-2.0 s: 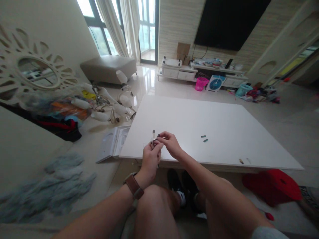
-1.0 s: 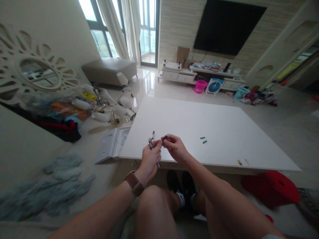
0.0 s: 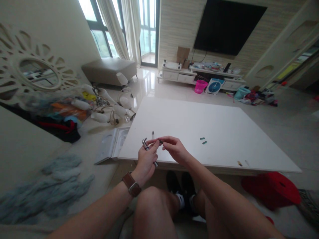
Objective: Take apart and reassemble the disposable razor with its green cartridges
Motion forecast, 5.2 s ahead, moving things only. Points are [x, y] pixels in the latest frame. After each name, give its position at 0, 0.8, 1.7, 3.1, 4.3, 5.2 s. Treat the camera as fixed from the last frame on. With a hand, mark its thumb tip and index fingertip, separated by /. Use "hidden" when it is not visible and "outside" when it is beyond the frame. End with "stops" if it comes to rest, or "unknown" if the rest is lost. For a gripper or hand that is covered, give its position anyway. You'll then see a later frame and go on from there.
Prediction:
silver metal razor handle: [149, 151] [163, 151] [163, 148] [165, 148] [161, 153] [158, 153]
left hand: [161, 140]/[156, 142] [165, 145]/[167, 153] [167, 145]/[166, 154] [168, 147]/[168, 154] [165, 144]/[165, 152] [160, 142]/[161, 150]
right hand: [162, 144]/[160, 139] [169, 140]/[168, 137] [171, 142]/[168, 138] [172, 145]/[170, 141] [175, 131]/[164, 129] [168, 137]/[162, 136]

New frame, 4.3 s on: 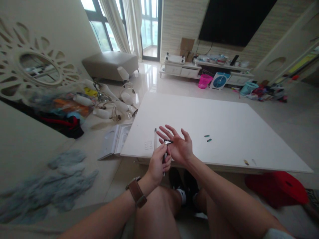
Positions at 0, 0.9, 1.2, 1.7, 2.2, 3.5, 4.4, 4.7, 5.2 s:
green cartridge: [169, 141] [165, 139] [164, 138] [163, 138] [164, 139] [168, 139] [172, 131] [180, 130] [198, 133]
left hand: [169, 143]/[169, 152] [163, 140]/[165, 149] [162, 139]/[164, 148] [162, 140]/[164, 149] [162, 141]/[165, 151] [168, 144]/[167, 154] [168, 144]/[169, 154] [168, 145]/[169, 155] [171, 148]/[170, 156]
right hand: [180, 129]/[168, 127] [172, 135]/[166, 134] [168, 138]/[166, 136] [166, 138]/[164, 136] [167, 139]/[166, 136] [174, 143]/[166, 133] [175, 129]/[172, 129] [182, 127]/[180, 128] [198, 130]/[197, 130]

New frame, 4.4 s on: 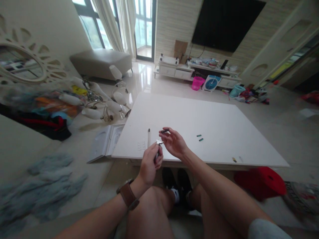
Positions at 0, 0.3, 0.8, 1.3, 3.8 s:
silver metal razor handle: [158, 149] [158, 150] [159, 153] [159, 153] [168, 161]
green cartridge: [164, 131] [173, 130] [191, 133] [205, 144] [207, 148]
left hand: [161, 144]/[161, 153] [161, 145]/[162, 155] [164, 148]/[163, 156] [164, 149]/[161, 156] [174, 166]/[171, 168]
right hand: [168, 129]/[165, 129] [175, 127]/[173, 128] [191, 130]/[190, 130] [205, 145]/[204, 146] [172, 136]/[174, 140]

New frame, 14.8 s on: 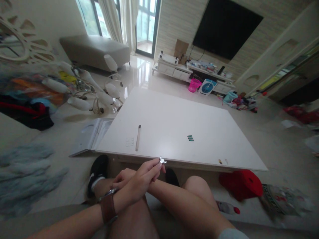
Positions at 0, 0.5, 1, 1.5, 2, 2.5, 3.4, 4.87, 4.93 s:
silver metal razor handle: [162, 162] [161, 162] [161, 162] [162, 162] [162, 162] [162, 163] [144, 152] [149, 147] [149, 148]
green cartridge: [191, 140] [191, 140] [186, 140] [182, 140] [178, 142] [174, 143] [145, 141] [146, 136] [145, 137]
left hand: [165, 156]/[165, 169] [161, 162]/[162, 174] [161, 163]/[162, 175] [161, 163]/[162, 175] [162, 164]/[162, 175] [162, 164]/[162, 175] [148, 144]/[150, 155] [151, 146]/[147, 157] [151, 146]/[147, 157]

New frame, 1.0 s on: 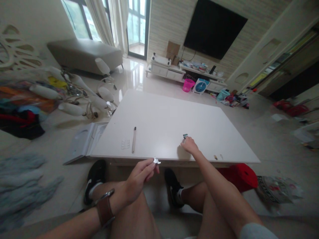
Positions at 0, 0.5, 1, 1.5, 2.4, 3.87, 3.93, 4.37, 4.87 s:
silver metal razor handle: [157, 162] [157, 162] [157, 162] [157, 162] [139, 153] [143, 148] [144, 149] stops
green cartridge: [181, 139] [177, 139] [174, 141] [170, 143] [138, 142] [140, 138] [139, 138] [143, 138] hidden
left hand: [156, 162]/[158, 174] [156, 163]/[158, 174] [156, 163]/[158, 174] [157, 164]/[158, 175] [142, 145]/[145, 156] [145, 147]/[142, 158] [145, 147]/[142, 158] [145, 148]/[145, 159] [146, 148]/[147, 158]
right hand: [182, 144]/[184, 139] [177, 143]/[177, 139] [176, 144]/[173, 142] [173, 144]/[170, 144] [142, 145]/[144, 143] [146, 138]/[144, 138] [145, 138]/[144, 138] [146, 134]/[144, 139] unknown

